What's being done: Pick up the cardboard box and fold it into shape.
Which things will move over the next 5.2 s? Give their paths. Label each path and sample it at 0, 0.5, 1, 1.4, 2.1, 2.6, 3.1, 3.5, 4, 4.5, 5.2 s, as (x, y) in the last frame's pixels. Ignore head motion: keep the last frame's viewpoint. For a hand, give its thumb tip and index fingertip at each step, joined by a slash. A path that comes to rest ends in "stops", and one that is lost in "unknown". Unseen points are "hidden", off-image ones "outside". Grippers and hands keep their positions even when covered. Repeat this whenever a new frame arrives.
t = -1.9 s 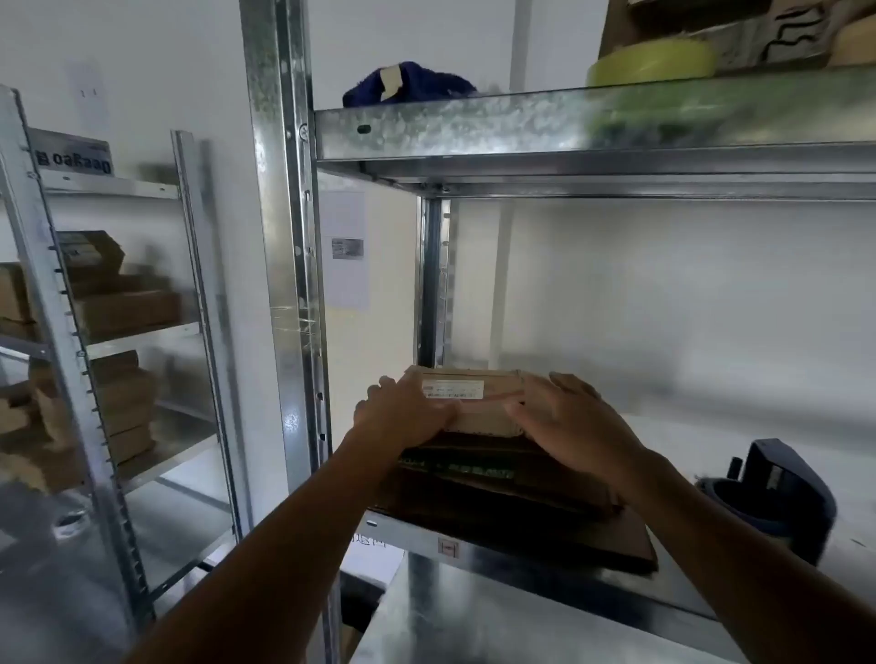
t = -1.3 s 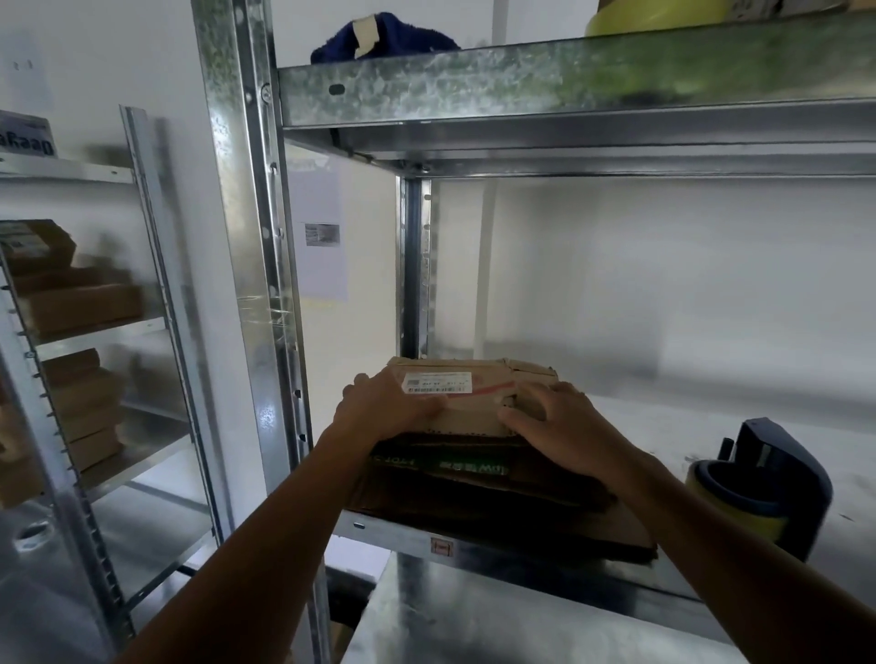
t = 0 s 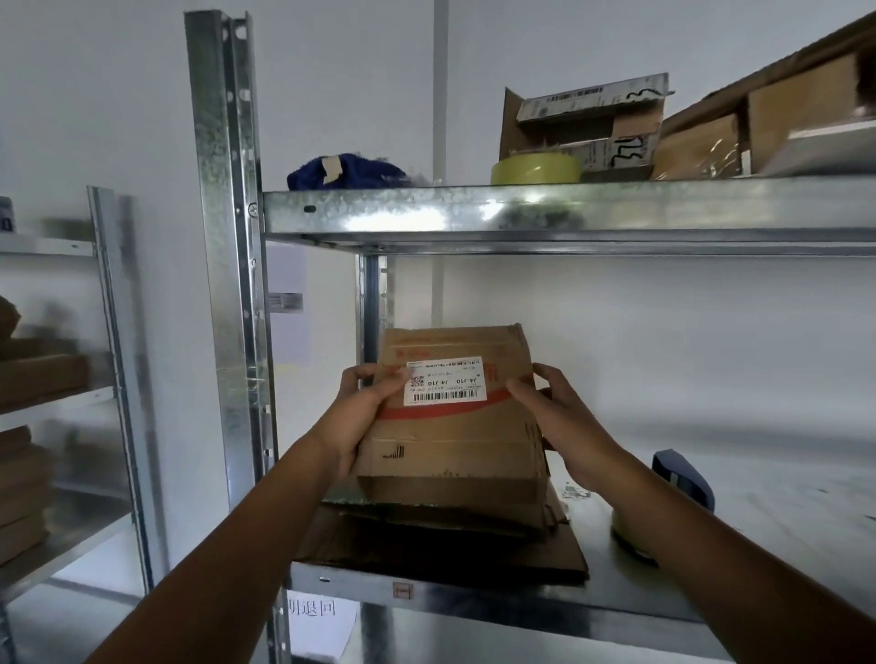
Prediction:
brown cardboard box with white label and red stripe: (454, 418) (610, 432) outside outside outside outside outside outside outside outside outside
left hand: (412, 373)/(390, 371) (525, 355)/(499, 334) outside/(841, 408) outside/(872, 391) (816, 363)/(779, 326) (794, 376)/(786, 365) (811, 392)/(825, 395) (802, 389)/(820, 396) (806, 425)/(811, 432) outside/(854, 433) outside/(845, 421)
right hand: (508, 375)/(524, 360) (685, 385)/(708, 352) outside outside outside outside outside outside outside outside outside/(869, 420)

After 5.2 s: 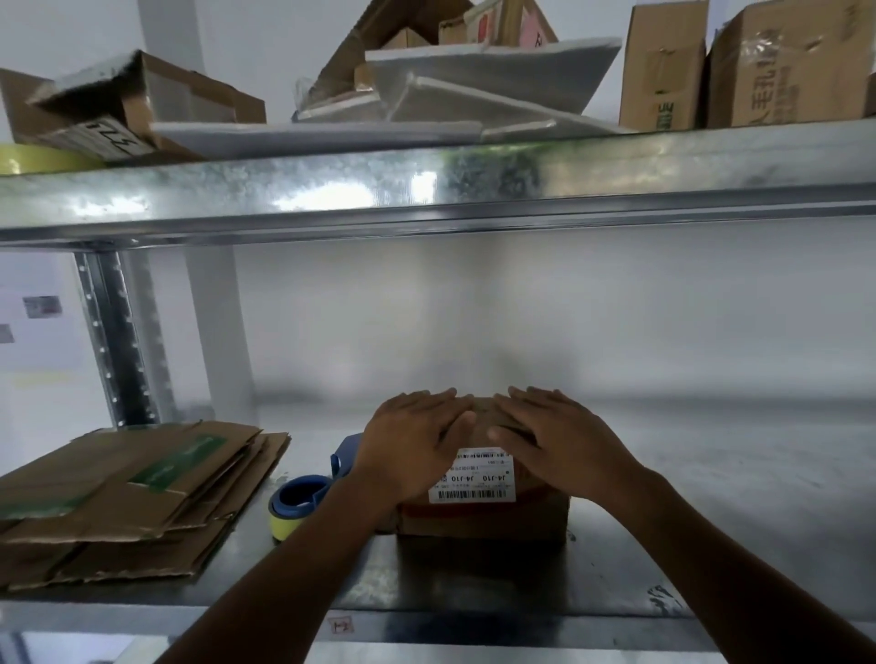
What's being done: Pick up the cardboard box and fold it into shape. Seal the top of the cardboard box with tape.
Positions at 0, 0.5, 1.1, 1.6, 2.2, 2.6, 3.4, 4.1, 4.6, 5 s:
blue tape dispenser: (312, 493) (312, 493) (334, 488) (331, 496) (335, 431) (402, 377) (443, 379) stops
left hand: (466, 415)/(469, 394) (374, 451)/(363, 411) (380, 500)/(354, 450) (324, 484)/(335, 452) (342, 443)/(327, 393) (399, 386)/(407, 324) (441, 388)/(455, 334) (436, 385)/(450, 339) (435, 385)/(449, 339) (429, 380)/(444, 335)
right hand: (491, 429)/(494, 391) (491, 431)/(493, 394) (491, 431)/(495, 398) (491, 432)/(495, 398) (488, 429)/(493, 398) (491, 424)/(492, 396) (525, 374)/(514, 357) (504, 366)/(491, 360) (496, 366)/(483, 351) (489, 365)/(478, 358)

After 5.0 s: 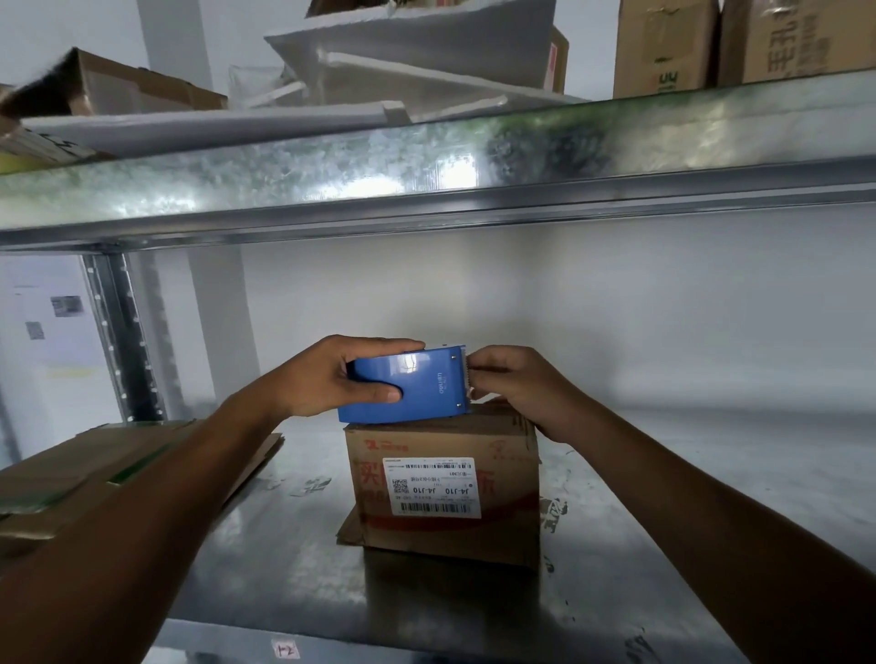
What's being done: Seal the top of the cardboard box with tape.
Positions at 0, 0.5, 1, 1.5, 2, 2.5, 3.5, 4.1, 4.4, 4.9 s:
blue tape dispenser: (409, 383) (412, 385) (415, 390) (414, 390) (405, 389) (413, 395) (416, 395) (414, 393) (411, 373) (337, 359)
left hand: (393, 389)/(415, 340) (396, 391)/(419, 343) (406, 398)/(422, 343) (406, 400)/(423, 342) (390, 400)/(416, 342) (399, 407)/(420, 350) (404, 406)/(427, 349) (408, 402)/(433, 343) (412, 372)/(434, 332) (349, 330)/(371, 327)
right hand: (465, 373)/(455, 364) (468, 380)/(462, 382) (479, 367)/(470, 371) (539, 373)/(535, 376) (558, 393)/(554, 395) (551, 426)/(551, 427) (540, 421)/(545, 436) (458, 458)/(486, 389) (463, 473)/(496, 391) (475, 469)/(497, 406)

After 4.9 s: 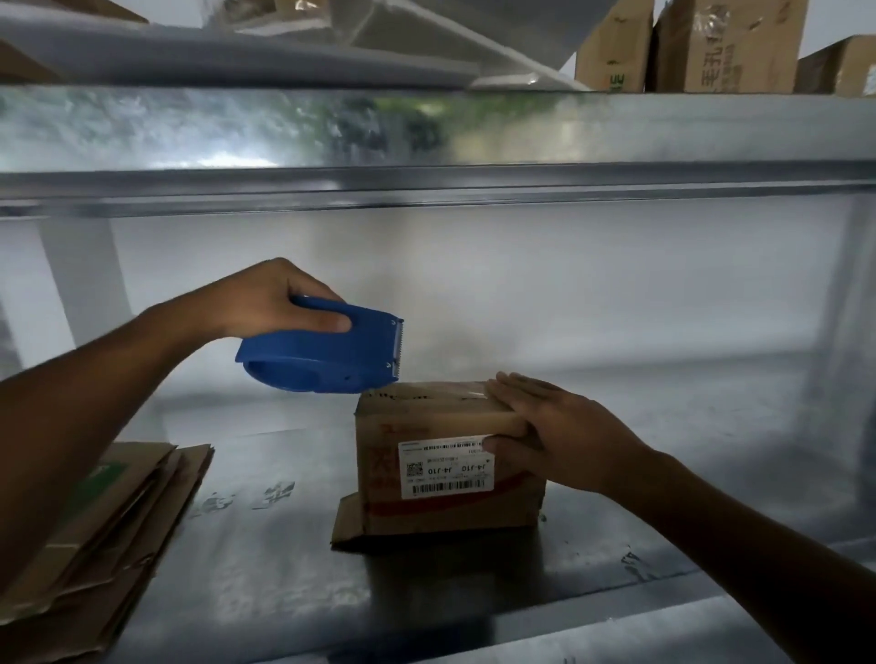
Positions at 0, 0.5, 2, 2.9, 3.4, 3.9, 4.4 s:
brown cardboard box with white label and red stripe: (449, 463) (434, 467) (430, 472) (430, 476) (426, 480) (429, 476) (422, 480)
blue tape dispenser: (326, 348) (274, 380) (174, 428) (240, 433) (238, 458) (248, 482) (245, 483)
left hand: (344, 315)/(356, 312) (312, 337)/(324, 335) (247, 364)/(254, 372) (313, 390)/(278, 385) (276, 431)/(252, 421) (286, 464)/(263, 439) (277, 464)/(260, 430)
right hand: (487, 441)/(484, 380) (402, 413)/(453, 386) (376, 430)/(378, 394) (334, 432)/(344, 402) (333, 433)/(328, 392) (338, 433)/(341, 437) (328, 454)/(317, 391)

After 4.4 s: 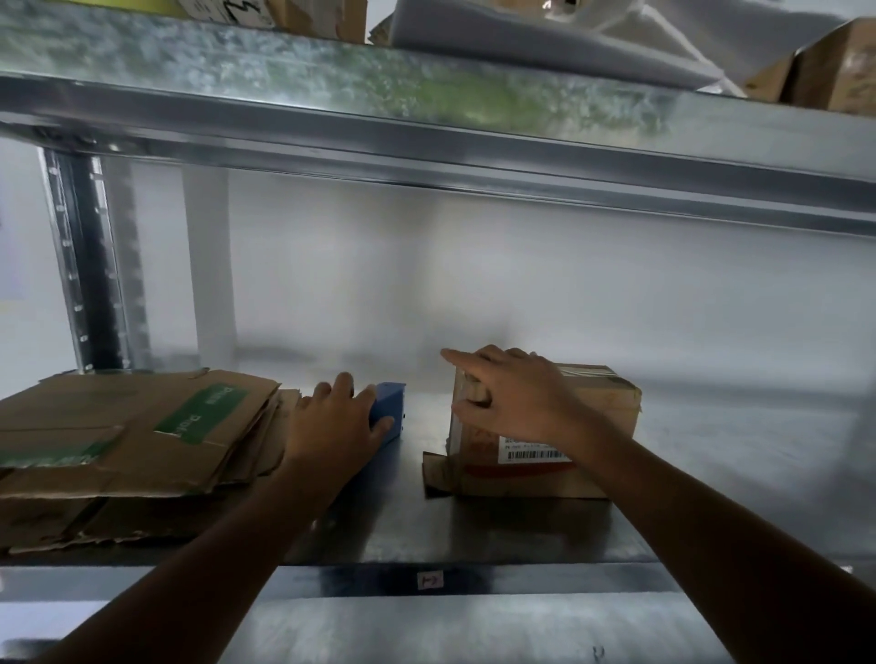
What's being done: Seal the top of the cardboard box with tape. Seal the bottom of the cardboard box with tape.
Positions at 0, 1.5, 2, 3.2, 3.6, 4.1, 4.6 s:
brown cardboard box with white label and red stripe: (538, 435) (533, 438) (521, 432) (542, 421) (574, 422) stops
blue tape dispenser: (381, 413) (368, 425) (368, 425) (445, 338) (503, 336) (525, 334) (514, 337)
left hand: (387, 409)/(369, 377) (506, 395)/(512, 375) (478, 378)/(477, 346) (428, 372)/(422, 302) (468, 367)/(480, 296) (485, 367)/(505, 293) (470, 368)/(497, 297)
right hand: (452, 401)/(442, 346) (540, 408)/(549, 354) (527, 403)/(511, 373) (535, 403)/(524, 353) (560, 356)/(539, 343) (528, 344)/(517, 329) (530, 332)/(520, 326)

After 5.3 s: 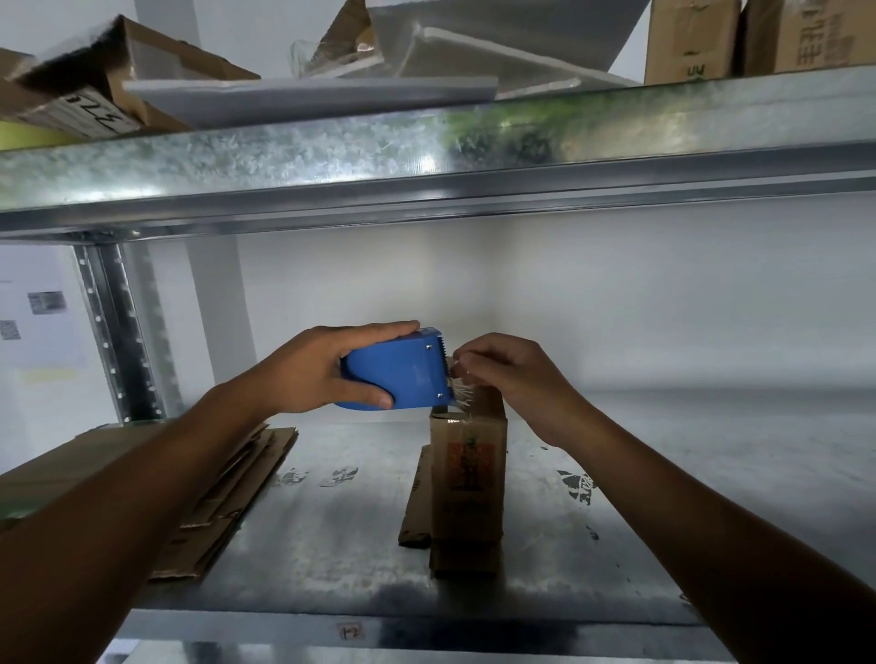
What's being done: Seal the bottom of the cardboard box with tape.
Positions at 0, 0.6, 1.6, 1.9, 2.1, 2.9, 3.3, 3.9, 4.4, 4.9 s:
blue tape dispenser: (397, 371) (392, 369) (317, 400) (324, 420) (325, 427) (358, 431) (341, 422) (346, 428) (368, 418) (365, 415)
left hand: (385, 400)/(409, 325) (388, 401)/(415, 311) (342, 408)/(366, 345) (351, 429)/(369, 373) (354, 431)/(372, 377) (386, 432)/(402, 378) (373, 424)/(388, 370) (376, 433)/(378, 385) (396, 420)/(368, 386) (384, 414)/(355, 384)
right hand: (464, 353)/(452, 357) (486, 364)/(475, 368) (527, 399)/(521, 404) (520, 424)/(508, 426) (512, 425)/(498, 431) (520, 408)/(511, 411) (424, 401)/(415, 360) (424, 420)/(415, 381) (422, 413)/(416, 362) (414, 406)/(413, 369)

